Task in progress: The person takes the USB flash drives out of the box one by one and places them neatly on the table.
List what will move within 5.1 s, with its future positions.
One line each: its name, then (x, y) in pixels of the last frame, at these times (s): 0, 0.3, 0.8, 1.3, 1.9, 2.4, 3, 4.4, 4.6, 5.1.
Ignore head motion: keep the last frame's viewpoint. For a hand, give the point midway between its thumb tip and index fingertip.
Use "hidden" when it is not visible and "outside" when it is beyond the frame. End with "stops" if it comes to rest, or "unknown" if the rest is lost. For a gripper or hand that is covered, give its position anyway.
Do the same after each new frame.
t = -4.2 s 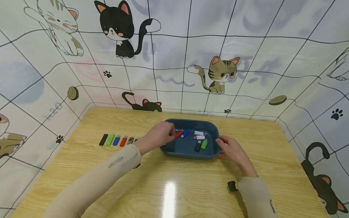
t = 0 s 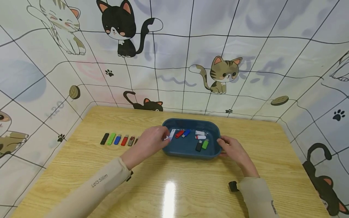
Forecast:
black USB flash drive: (198, 146) (198, 146) hidden hidden hidden hidden hidden (169, 144) (162, 143) (149, 145)
left hand: (172, 140) (191, 141) (204, 146) (207, 145) (208, 146) (207, 144) (201, 142) (173, 145) (166, 145) (152, 147)

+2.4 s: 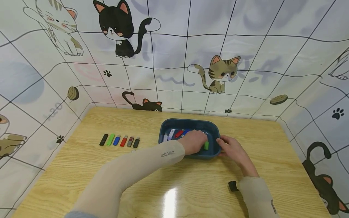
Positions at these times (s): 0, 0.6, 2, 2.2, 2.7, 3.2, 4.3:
black USB flash drive: hidden hidden (168, 144) (161, 144) (148, 145) (135, 148) (125, 157)
left hand: (206, 144) (201, 142) (172, 146) (165, 146) (151, 148) (137, 151) (128, 154)

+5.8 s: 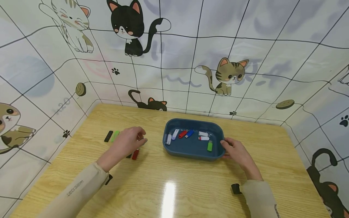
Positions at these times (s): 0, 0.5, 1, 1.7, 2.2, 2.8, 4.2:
left hand: (147, 139) (176, 135) (181, 136) (191, 136) (192, 137) (193, 136) (189, 130)

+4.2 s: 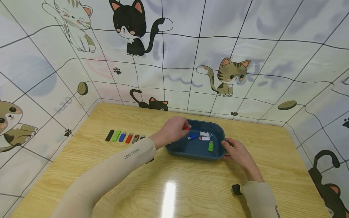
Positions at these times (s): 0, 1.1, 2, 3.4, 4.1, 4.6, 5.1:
bright red USB flash drive: (187, 128) (162, 130) (133, 139) (122, 153) (124, 150) stops
left hand: (190, 130) (166, 132) (137, 141) (127, 151) (127, 143) (166, 131) (192, 131)

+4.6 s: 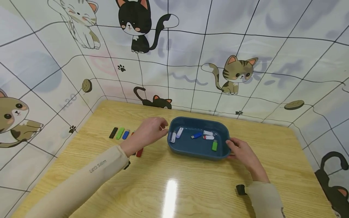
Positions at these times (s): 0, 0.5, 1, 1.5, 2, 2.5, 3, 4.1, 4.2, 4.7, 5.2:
left hand: (170, 129) (196, 130) (203, 134) (203, 136) (203, 134) (203, 134) (204, 133) (202, 134) stops

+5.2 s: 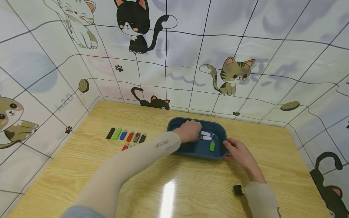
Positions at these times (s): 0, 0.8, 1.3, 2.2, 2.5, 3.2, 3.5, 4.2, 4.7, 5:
blue USB flash drive: hidden (186, 130) (171, 138) (140, 139) (128, 142) (116, 148) stops
left hand: (199, 136) (187, 135) (177, 132) (146, 135) (135, 137) (123, 143) (120, 147) (120, 148) (120, 145) (136, 133)

